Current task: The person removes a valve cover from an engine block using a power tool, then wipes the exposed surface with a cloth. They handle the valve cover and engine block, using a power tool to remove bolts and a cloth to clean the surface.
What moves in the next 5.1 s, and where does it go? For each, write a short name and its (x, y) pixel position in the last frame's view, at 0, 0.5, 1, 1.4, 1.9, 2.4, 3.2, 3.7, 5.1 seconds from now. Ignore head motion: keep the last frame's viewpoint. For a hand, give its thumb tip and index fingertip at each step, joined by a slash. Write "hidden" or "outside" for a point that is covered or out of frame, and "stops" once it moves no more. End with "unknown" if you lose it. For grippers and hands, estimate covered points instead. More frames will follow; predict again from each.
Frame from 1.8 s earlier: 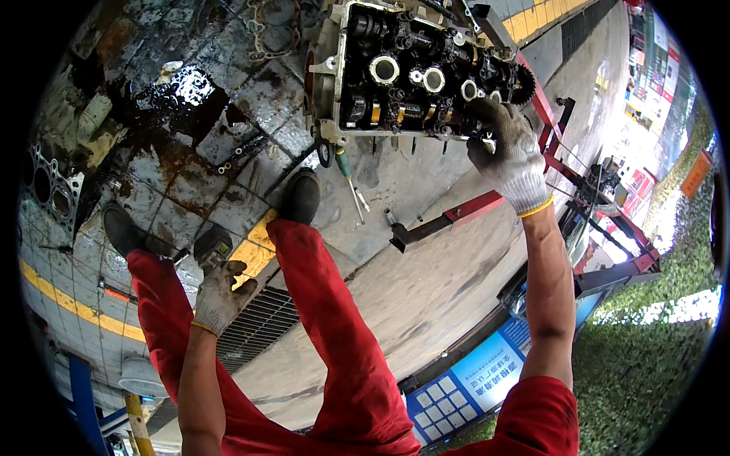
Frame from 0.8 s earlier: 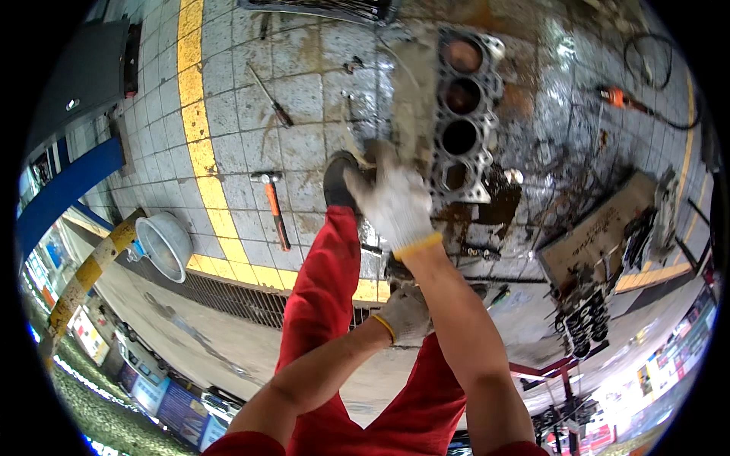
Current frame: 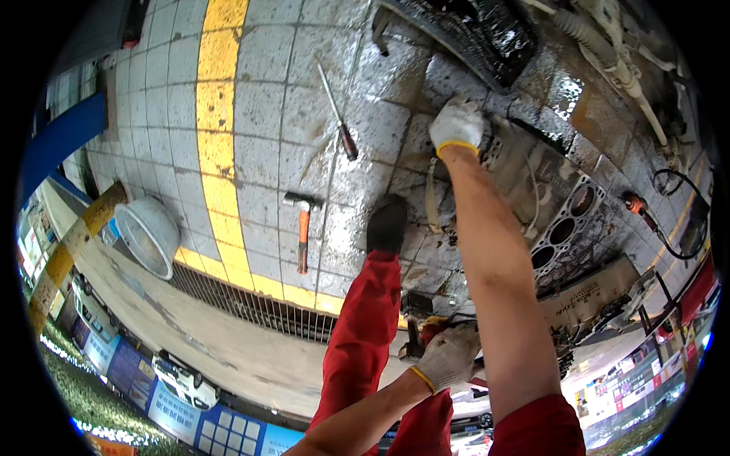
small dark camshaft bearing cap: (462, 103) (562, 333) (553, 419) (554, 397) (549, 386) (549, 385) hidden hidden hidden
left hand: (476, 360)/(477, 335) (453, 360)/(455, 340) (440, 354)/(443, 345) (439, 380)/(446, 373) (436, 384)/(435, 373) (435, 387)/(433, 378) (442, 392)/(441, 384) (492, 411)/(505, 401) (473, 328)/(473, 315)
right hand: (443, 116)/(462, 101) (504, 307)/(534, 286) (534, 403)/(550, 401) (541, 386)/(553, 382) (535, 379)/(548, 372) (536, 378)/(548, 371) (518, 406)/(519, 403) (476, 412)/(468, 405) (455, 386)/(454, 377)

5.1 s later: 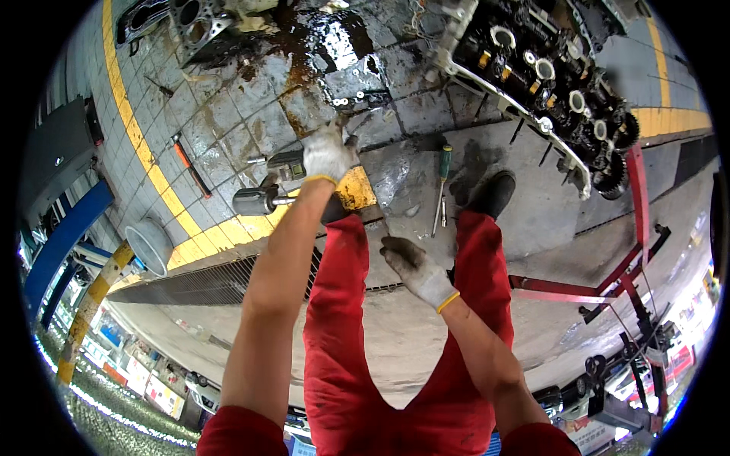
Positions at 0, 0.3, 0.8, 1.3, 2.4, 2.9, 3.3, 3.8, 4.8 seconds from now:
cylinder head with camshafts: (547, 85) (547, 85) (547, 85) (547, 85) (547, 85) (547, 85) (547, 85) (553, 98) (505, 103)
long double camshaft bearing cap: (360, 99) (360, 99) (362, 98) (373, 118) (630, 131) (638, 154) (622, 149) stops
left hand: (355, 140)/(338, 123) (344, 106)/(332, 87) (337, 100)/(339, 87) (365, 142)/(352, 120) (614, 142)/(599, 117) (623, 139)/(615, 119) (608, 139)/(599, 114) (599, 111)/(589, 92) (436, 12)/(398, 16)
right hand: (389, 257)/(388, 243) (394, 265)/(394, 252) (382, 274)/(384, 260) (380, 267)/(383, 255) (392, 253)/(393, 241) (386, 253)/(389, 242) (382, 250)/(385, 237) (596, 172)/(577, 148) (589, 169)/(577, 152)

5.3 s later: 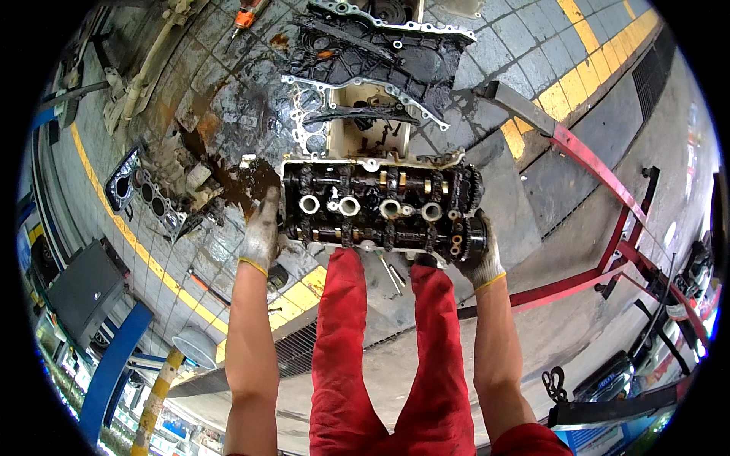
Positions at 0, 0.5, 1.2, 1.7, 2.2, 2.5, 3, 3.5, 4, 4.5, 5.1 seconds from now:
cylinder head with camshafts: (376, 207) (373, 211) (370, 228) (353, 209) (356, 208) (352, 204) (355, 196) stops
cordless impact wrench: (275, 279) (275, 279) (275, 279) (275, 279) (275, 279) (275, 279) (275, 279) (255, 308) (258, 390) (323, 407) (476, 301)
left hand: (271, 185)/(269, 195) (271, 189)/(278, 197) (254, 219)/(267, 216) (254, 196)/(253, 198) (251, 192)/(268, 190) (232, 192)/(250, 188) (231, 321)/(250, 330) (247, 308)/(256, 305) (289, 411)/(239, 356) (311, 407)/(311, 337) (358, 334)/(369, 319)
right hand: (479, 212)/(456, 211) (484, 218)/(459, 209) (497, 254)/(476, 228) (473, 225)/(451, 214) (475, 207)/(453, 190) (434, 225)/(430, 212) (441, 263)/(432, 267) (381, 307)/(381, 302) (295, 391)/(276, 357) (355, 400)/(355, 363) (444, 300)/(458, 278)

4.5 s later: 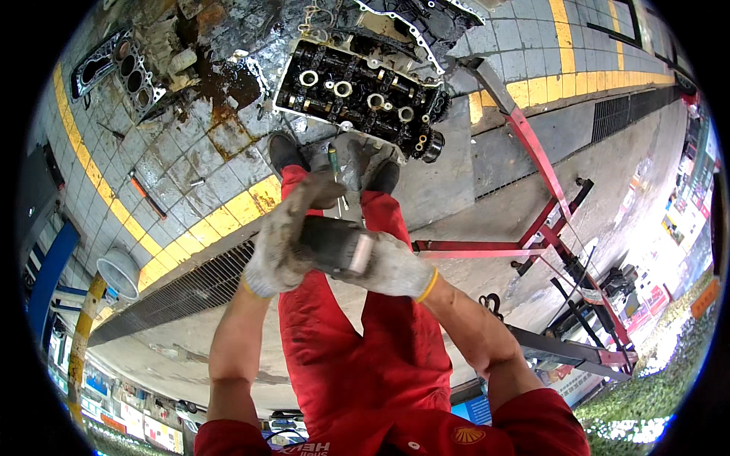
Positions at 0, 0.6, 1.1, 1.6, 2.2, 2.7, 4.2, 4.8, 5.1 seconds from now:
cordless impact wrench: (340, 247) (452, 200) (461, 190) (465, 198) (461, 201) (460, 199) (455, 166) (460, 179) (451, 181)
left hand: (327, 248)/(330, 179) (328, 223)/(336, 214) (325, 228)/(331, 219) (325, 227)/(330, 218) (327, 228)/(330, 219) (328, 227)/(332, 216) (321, 223)/(327, 212) (325, 225)/(330, 214) (317, 222)/(328, 213)
right hand: (336, 276)/(338, 237) (424, 188)/(434, 176) (428, 175)/(435, 172) (429, 188)/(437, 175) (430, 194)/(439, 177) (428, 194)/(438, 177) (408, 161)/(415, 144) (415, 176)/(424, 153) (403, 177)/(413, 163)

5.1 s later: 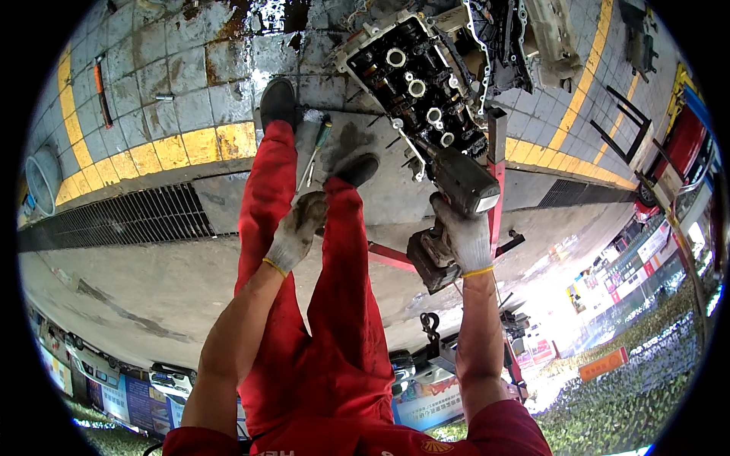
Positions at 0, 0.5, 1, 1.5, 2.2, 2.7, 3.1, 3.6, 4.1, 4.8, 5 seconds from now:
cordless impact wrench: (455, 214) (450, 214) (456, 191) (461, 175) (448, 191) (449, 187) (445, 186) (446, 149) (445, 146) (449, 143) (432, 156)
right hand: (435, 202)/(443, 191) (433, 202)/(449, 183) (434, 180)/(447, 157) (438, 167)/(451, 142) (422, 184)/(434, 158) (424, 181)/(435, 157) (417, 178)/(435, 151) (413, 146)/(428, 128) (417, 137)/(432, 113) (420, 138)/(435, 111) (406, 154)/(419, 128)

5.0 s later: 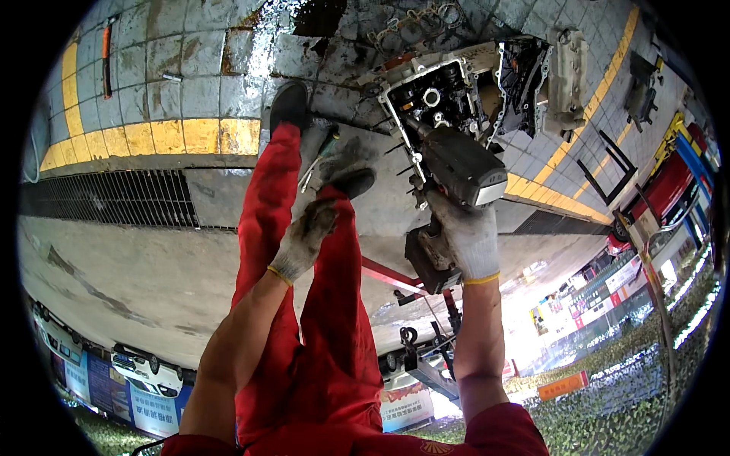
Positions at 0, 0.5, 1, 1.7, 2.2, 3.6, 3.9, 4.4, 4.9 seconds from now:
cordless impact wrench: (454, 201) (454, 200) (452, 198) (490, 189) (490, 178) (506, 170) (506, 167) (521, 196) (512, 189)
left hand: (324, 217)/(331, 202) (309, 207)/(326, 199) (323, 214)/(333, 200) (323, 216)/(331, 203) (321, 213)/(330, 201) (326, 215)/(332, 201) (323, 208)/(338, 202) (397, 257)/(389, 236) (395, 244)/(388, 223)
right hand: (432, 196)/(445, 172) (432, 196)/(451, 175) (429, 192)/(444, 168) (469, 177)/(480, 158) (471, 163)/(479, 149) (490, 155)/(498, 133) (489, 151)/(495, 134) (506, 186)/(513, 165) (496, 183)/(502, 171)

